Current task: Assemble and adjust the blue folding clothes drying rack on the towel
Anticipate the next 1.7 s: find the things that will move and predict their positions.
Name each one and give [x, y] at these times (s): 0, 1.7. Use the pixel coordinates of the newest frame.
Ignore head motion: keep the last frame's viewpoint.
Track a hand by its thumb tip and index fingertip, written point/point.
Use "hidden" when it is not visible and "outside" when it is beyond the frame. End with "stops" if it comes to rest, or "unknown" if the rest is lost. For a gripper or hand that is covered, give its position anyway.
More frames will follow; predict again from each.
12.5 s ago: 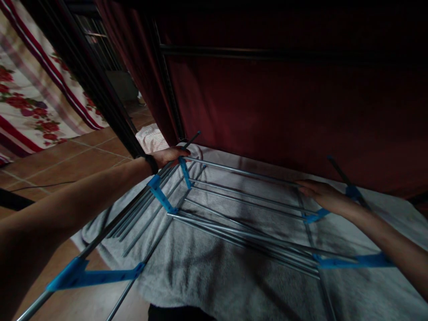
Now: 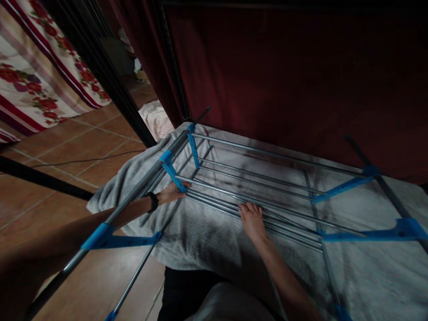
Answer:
right hand: [241, 211]/[237, 208] [240, 226]/[238, 215]

